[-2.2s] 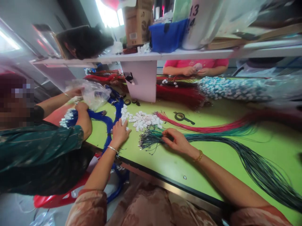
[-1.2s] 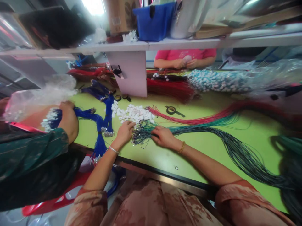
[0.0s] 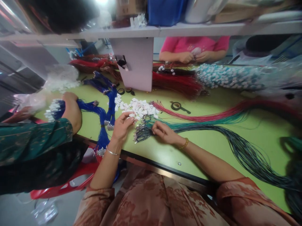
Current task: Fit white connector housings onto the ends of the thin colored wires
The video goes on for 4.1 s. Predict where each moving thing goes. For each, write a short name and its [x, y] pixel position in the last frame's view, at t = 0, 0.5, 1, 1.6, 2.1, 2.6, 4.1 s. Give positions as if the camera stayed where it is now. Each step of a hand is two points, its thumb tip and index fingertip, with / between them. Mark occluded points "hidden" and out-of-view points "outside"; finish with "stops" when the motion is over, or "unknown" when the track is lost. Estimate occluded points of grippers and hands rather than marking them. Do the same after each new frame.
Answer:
white connector housing: [132, 116] [150, 123] [149, 123] [149, 125] stops
left hand: [135, 118]/[133, 114] [151, 122]/[149, 120] [148, 124]/[148, 121] [149, 122]/[149, 123] [151, 124]/[150, 123] [153, 125]/[152, 125] [152, 123]/[151, 122]
right hand: [153, 130]/[154, 133] [156, 123]/[156, 123] [154, 126]/[155, 127] [154, 128]/[155, 129] [153, 128]/[155, 131] [152, 116]/[153, 117] [154, 127]/[157, 130]

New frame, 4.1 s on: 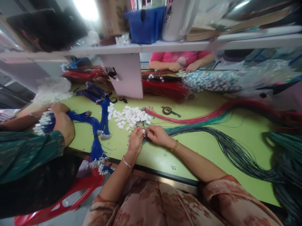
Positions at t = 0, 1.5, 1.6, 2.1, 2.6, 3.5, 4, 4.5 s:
white connector housing: [143, 131] [144, 128] [144, 128] [145, 129] [147, 129] [153, 145] [158, 159] [158, 159]
left hand: [144, 129]/[143, 129] [144, 126]/[144, 125] [145, 126]/[144, 125] [145, 126]/[144, 126] [148, 128]/[147, 127] [180, 178]/[183, 167] [130, 130]/[132, 128] [129, 123]/[127, 120]
right hand: [146, 133]/[149, 136] [150, 128]/[151, 128] [150, 129]/[151, 129] [151, 130]/[152, 130] [150, 131]/[151, 132] [152, 149]/[152, 150] [144, 148]/[144, 149] [143, 131]/[145, 131]

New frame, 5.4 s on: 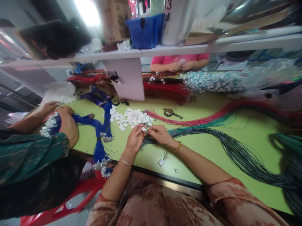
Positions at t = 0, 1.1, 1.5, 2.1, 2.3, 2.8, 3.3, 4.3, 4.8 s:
white connector housing: [144, 129] [150, 128] [144, 130] [144, 130] stops
left hand: [143, 127]/[142, 126] [150, 130]/[149, 127] [148, 129]/[146, 129] [144, 127]/[144, 128] [146, 128]/[146, 128] stops
right hand: [149, 131]/[150, 136] [148, 132]/[150, 125] [148, 130]/[151, 132] [150, 134]/[151, 135] [149, 133]/[151, 135] [155, 123]/[155, 125] [163, 122]/[164, 123] [152, 131]/[154, 132] [152, 133]/[154, 134]

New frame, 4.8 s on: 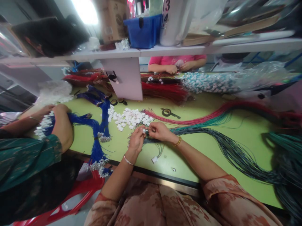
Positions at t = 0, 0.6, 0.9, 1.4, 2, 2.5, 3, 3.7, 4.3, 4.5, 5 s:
white connector housing: [144, 131] [146, 132] [152, 144] [163, 168] stops
white connector housing: hidden hidden hidden hidden [125, 120] [130, 126] [133, 127] [138, 128] [135, 131] stops
left hand: [144, 128]/[145, 127] [147, 130]/[147, 129] [177, 174]/[178, 169] [131, 130]/[133, 129] [125, 122]/[124, 119] [129, 125]/[128, 123] [132, 126]/[132, 124] [138, 127]/[138, 125] [135, 129]/[136, 128] [135, 129]/[136, 127] [134, 128]/[133, 127]
right hand: [150, 132]/[152, 133] [149, 131]/[152, 133] [148, 140]/[147, 140] [145, 140]/[147, 142] [147, 137]/[147, 138] [132, 135]/[134, 136] [138, 128]/[140, 130] [139, 129]/[141, 132] [147, 127]/[148, 127] [147, 126]/[148, 128] [141, 127]/[141, 128]

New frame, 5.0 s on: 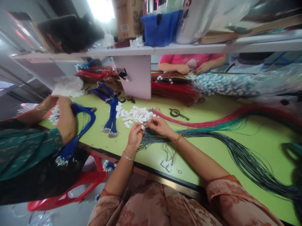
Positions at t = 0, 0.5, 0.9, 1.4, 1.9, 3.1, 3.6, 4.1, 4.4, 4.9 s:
white connector housing: [143, 127] [143, 127] [145, 127] [147, 129] [148, 128] [147, 129] [149, 130] [156, 147] stops
small dark tape ring: [147, 124] [147, 124] [147, 124] [147, 124] [147, 124] [147, 124] [147, 124] [147, 124] [144, 123] [136, 117]
left hand: [142, 125]/[141, 125] [143, 125]/[141, 125] [147, 126]/[145, 126] [148, 127]/[146, 127] [148, 127]/[147, 127] [147, 126]/[147, 127] [150, 128]/[148, 129] [160, 136]/[160, 138] [145, 123]/[144, 126] [151, 131]/[151, 129]
right hand: [148, 126]/[149, 126] [149, 126]/[151, 130] [148, 126]/[152, 130] [151, 126]/[152, 129] [157, 113]/[158, 115] [153, 130]/[152, 130] [152, 131]/[155, 133] [157, 126]/[160, 125] [155, 128]/[158, 127] [156, 130]/[156, 126]

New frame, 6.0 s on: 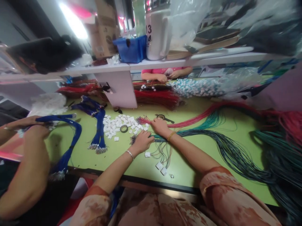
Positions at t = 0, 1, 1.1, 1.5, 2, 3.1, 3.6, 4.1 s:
white connector housing: hidden hidden hidden hidden [125, 127] [136, 133] [139, 136] [137, 136]
left hand: [153, 140]/[152, 140] [138, 129]/[140, 130] [131, 128]/[133, 129] [129, 134]/[131, 131] [126, 130]/[126, 126] [136, 132]/[136, 130] [139, 134]/[138, 133] [138, 134]/[138, 133]
right hand: [153, 124]/[153, 124] [156, 129]/[155, 130] [150, 136]/[149, 137] [145, 140]/[145, 141] [142, 137]/[141, 138] [141, 134]/[142, 136] [140, 136]/[143, 139] [145, 126]/[146, 128]

